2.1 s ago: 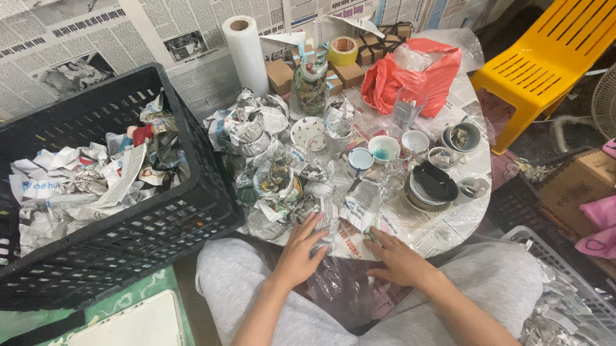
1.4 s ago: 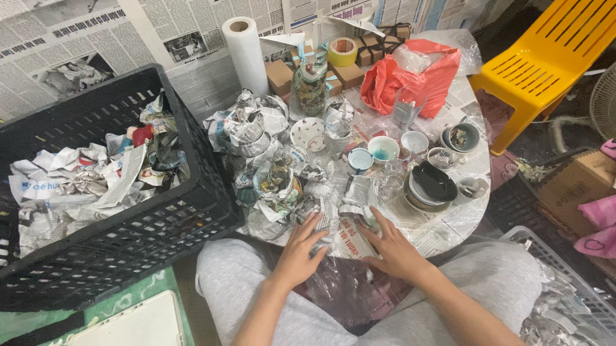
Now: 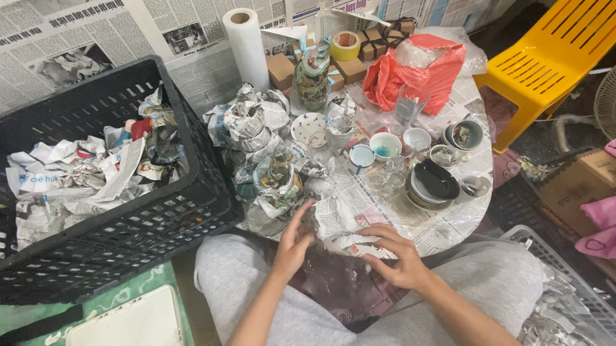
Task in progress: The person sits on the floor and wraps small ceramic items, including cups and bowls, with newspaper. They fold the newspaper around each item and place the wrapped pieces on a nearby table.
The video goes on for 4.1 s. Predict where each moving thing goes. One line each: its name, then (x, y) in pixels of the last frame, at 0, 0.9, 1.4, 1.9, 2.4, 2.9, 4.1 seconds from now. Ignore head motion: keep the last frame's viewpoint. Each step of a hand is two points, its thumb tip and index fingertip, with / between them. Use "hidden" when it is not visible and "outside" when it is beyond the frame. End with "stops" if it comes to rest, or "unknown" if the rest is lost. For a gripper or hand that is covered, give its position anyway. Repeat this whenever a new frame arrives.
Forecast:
crumpled newspaper sheet with blue print: (343, 227) (339, 245) (322, 246) (344, 241) (348, 254) (344, 240) (322, 221)
left hand: (311, 237)/(310, 202) (315, 230)/(303, 202) (306, 226)/(299, 204) (312, 240)/(314, 215) (331, 246)/(327, 241) (327, 244)/(327, 229) (312, 246)/(309, 211)
right hand: (365, 259)/(363, 246) (370, 246)/(379, 226) (354, 258)/(354, 227) (375, 233)/(371, 217) (385, 239)/(378, 236) (375, 245)/(365, 215) (354, 181)/(356, 170)

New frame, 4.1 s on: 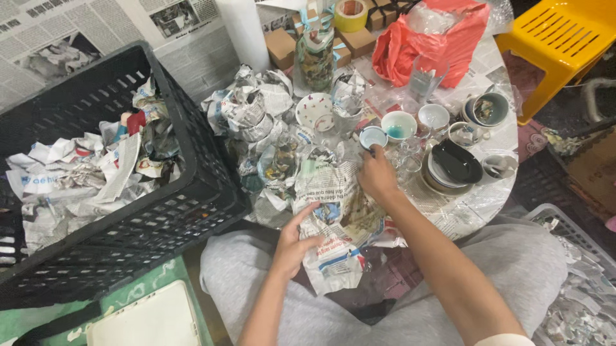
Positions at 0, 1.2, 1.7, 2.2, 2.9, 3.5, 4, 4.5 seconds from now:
crumpled newspaper sheet with blue print: (332, 216) (374, 239) (385, 240) (397, 221) (380, 217) (377, 212) stops
small blue-rimmed cup: (373, 139) (393, 226) (387, 228) (390, 225) hidden hidden hidden hidden
left hand: (323, 243)/(318, 206) (335, 242)/(321, 212) (366, 267)/(380, 246) (394, 255)/(381, 230) (377, 238)/(369, 222) (377, 232)/(363, 220) (378, 231)/(347, 195) (371, 225)/(364, 202)
right hand: (365, 169)/(366, 157) (398, 246)/(393, 234) (398, 254)/(388, 239) (430, 248)/(443, 215) (392, 257)/(391, 232) (390, 250)/(384, 231) (388, 227)/(390, 214) (403, 237)/(388, 213)

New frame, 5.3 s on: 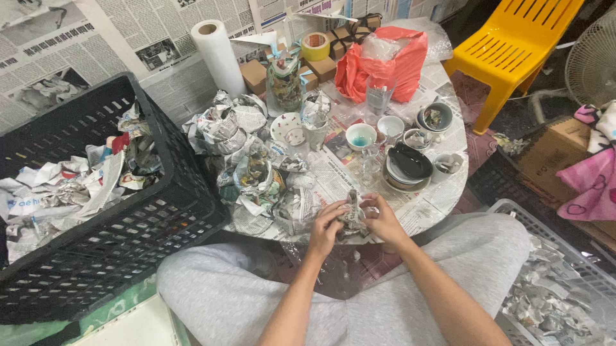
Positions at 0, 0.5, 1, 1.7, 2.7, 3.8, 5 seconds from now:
crumpled newspaper sheet with blue print: (351, 215) (349, 216) (351, 214) (344, 212) (350, 217) (354, 213) (329, 187)
left hand: (340, 225)/(347, 212) (345, 220)/(340, 204) (343, 217)/(338, 203) (343, 213)/(341, 201) (348, 207)/(354, 201) (337, 198)/(344, 194) (312, 190)/(337, 190)
right hand: (363, 220)/(364, 200) (357, 222)/(351, 215) (354, 219)/(359, 201) (351, 220)/(348, 207) (348, 236)/(348, 222) (348, 225)/(361, 196) (325, 194)/(338, 171)

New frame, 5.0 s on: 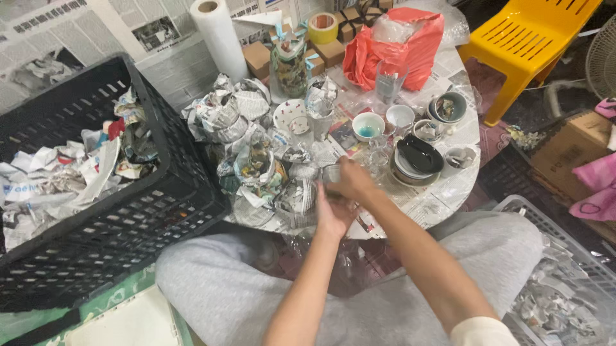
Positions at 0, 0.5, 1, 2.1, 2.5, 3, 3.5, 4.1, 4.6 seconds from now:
small white ceramic cup: (458, 161) (458, 161) (458, 161) (453, 155) (455, 157) (454, 161) (388, 202) (359, 198) hidden
newspaper sheet with red SAIGON masthead: (460, 158) (460, 158) (460, 158) (455, 152) (456, 154) (456, 160) (390, 198) (360, 193) (346, 196)
left hand: (316, 182)/(342, 183) (322, 182)/(346, 187) (339, 181)/(354, 182) (446, 206)/(448, 197) (437, 207)/(439, 196) (423, 213)/(425, 202) (399, 226)/(380, 182) (367, 210)/(351, 180) (344, 210)/(335, 189)
right hand: (329, 187)/(344, 164) (316, 182)/(335, 152) (341, 188)/(344, 161) (458, 156)/(453, 146) (453, 170)/(451, 147) (449, 169)/(449, 157) (391, 214)/(390, 203) (377, 192)/(366, 183) (368, 197)/(364, 190)

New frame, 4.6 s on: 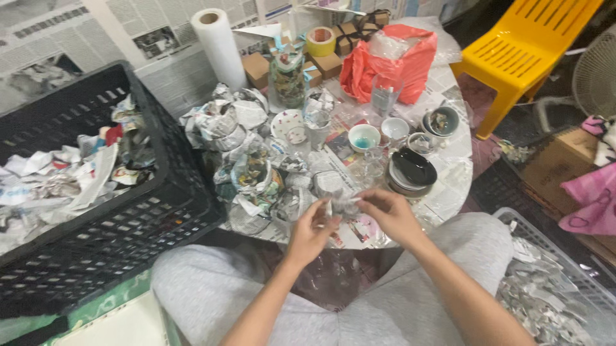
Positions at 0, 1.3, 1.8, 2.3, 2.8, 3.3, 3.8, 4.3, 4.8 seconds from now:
small white ceramic cup: hidden (356, 204) (356, 204) (356, 204) (356, 204) (356, 204) (355, 206) (359, 206) (376, 189)
newspaper sheet with red SAIGON masthead: (342, 206) (322, 232) (329, 246) (326, 256) (331, 253) (321, 248) (317, 244) (324, 250) (326, 247)
left hand: (339, 220)/(331, 199) (306, 244)/(307, 222) (309, 244)/(308, 222) (275, 232)/(295, 207) (297, 255)/(307, 221) (286, 224)/(291, 222) (283, 225)/(290, 221) (294, 237)/(297, 228) (294, 236)/(296, 232)
right hand: (363, 208)/(359, 200) (343, 223)/(342, 217) (342, 224)/(340, 211) (336, 230)/(334, 227) (350, 217)/(352, 223) (356, 211)/(347, 222) (342, 227)/(351, 211) (353, 223)/(359, 213) (363, 207)/(372, 199)

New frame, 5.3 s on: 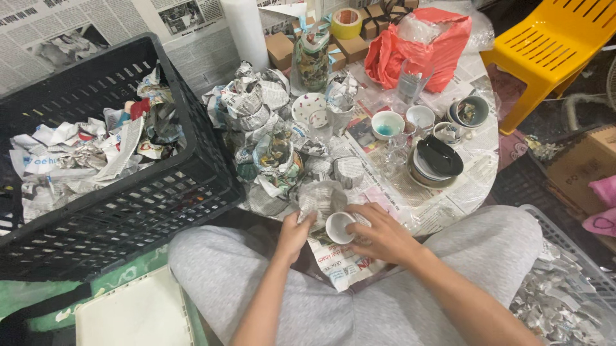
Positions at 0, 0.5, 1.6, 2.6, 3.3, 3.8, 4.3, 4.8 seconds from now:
newspaper sheet with red SAIGON masthead: (336, 246) (336, 243) (348, 233) (337, 213) (355, 209) (371, 204) (373, 215) (380, 216)
left hand: (315, 213)/(317, 212) (308, 201)/(322, 203) (330, 231)/(335, 217) (329, 225)/(336, 220) (354, 230)/(343, 210) (374, 222)/(343, 210) (349, 220)/(346, 210) (365, 241)/(372, 206)
right hand: (355, 249)/(351, 231) (353, 243)/(344, 208) (340, 252)/(333, 216) (344, 219)/(340, 209) (369, 203)/(366, 192) (380, 211)/(380, 207) (389, 215)/(384, 210) (383, 217)/(379, 205)

